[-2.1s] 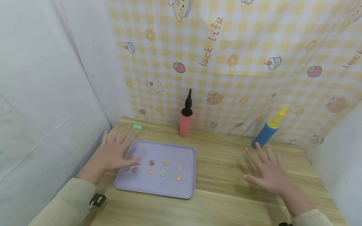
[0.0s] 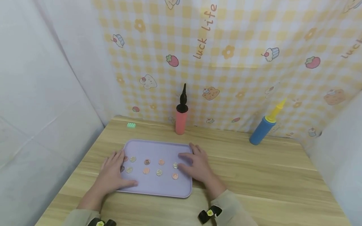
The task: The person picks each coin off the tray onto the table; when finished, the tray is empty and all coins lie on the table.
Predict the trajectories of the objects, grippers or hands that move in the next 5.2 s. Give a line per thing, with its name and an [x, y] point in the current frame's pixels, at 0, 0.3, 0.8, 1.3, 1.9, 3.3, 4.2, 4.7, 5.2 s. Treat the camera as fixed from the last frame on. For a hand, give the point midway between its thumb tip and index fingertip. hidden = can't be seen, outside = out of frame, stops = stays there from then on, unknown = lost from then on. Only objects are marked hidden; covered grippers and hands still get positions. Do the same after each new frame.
silver coin: [175, 165] [175, 165] [175, 165] [177, 164] [179, 164] [177, 163] [179, 164] [188, 157] [197, 158]
right hand: [177, 161] [175, 164] [174, 165] [175, 164] [177, 166] [174, 165] [174, 167] [183, 159] [193, 160]

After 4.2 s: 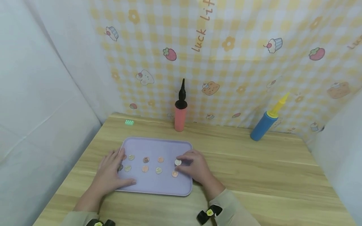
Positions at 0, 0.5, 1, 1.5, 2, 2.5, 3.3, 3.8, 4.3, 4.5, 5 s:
silver coin: [178, 162] [187, 155] [197, 156] [202, 157] stops
right hand: [173, 165] [183, 157] [192, 158] [197, 159] [197, 159] [198, 159] [195, 158] [174, 177] stops

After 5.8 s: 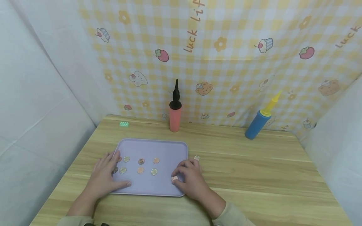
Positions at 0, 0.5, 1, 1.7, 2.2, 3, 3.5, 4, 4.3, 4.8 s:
copper coin: [174, 179] [174, 179] [173, 178] [174, 175] [177, 171] [201, 156] [206, 157] [210, 158] [211, 158] [213, 158]
right hand: [171, 181] [170, 182] [168, 181] [168, 179] [172, 172] [197, 158] [202, 158] [206, 160] [207, 160] [210, 160]

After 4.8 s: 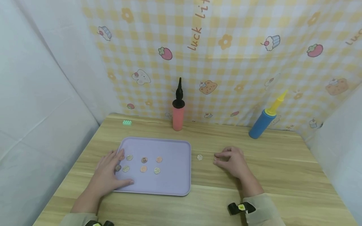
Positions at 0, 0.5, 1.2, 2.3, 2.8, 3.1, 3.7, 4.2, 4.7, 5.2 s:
silver coin: [157, 170] [157, 170] [157, 170] [157, 170] [156, 172] [155, 173] [155, 174] [154, 177] [152, 180] [152, 179]
right hand: [213, 160] [215, 159] [218, 152] [158, 176] [151, 175] [150, 174] [151, 176] [149, 180] [146, 183] [146, 182]

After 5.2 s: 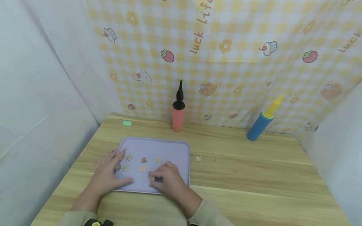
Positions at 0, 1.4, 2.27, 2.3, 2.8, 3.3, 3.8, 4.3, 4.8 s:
silver coin: [152, 179] [157, 184] [199, 175] [199, 176] [197, 177] [197, 177] [198, 176] hidden hidden
right hand: [146, 181] [152, 188] [194, 179] [194, 180] [194, 180] [193, 179] [193, 178] [184, 167] [168, 162]

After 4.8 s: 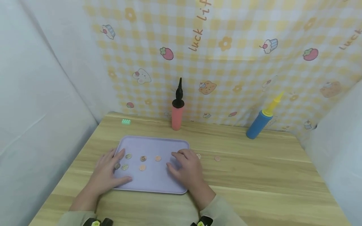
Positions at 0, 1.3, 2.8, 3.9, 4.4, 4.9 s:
copper coin: [158, 158] hidden [158, 158] [172, 165] [189, 167] [210, 172]
right hand: [168, 161] [155, 161] [154, 158] [167, 166] [184, 170] [205, 174]

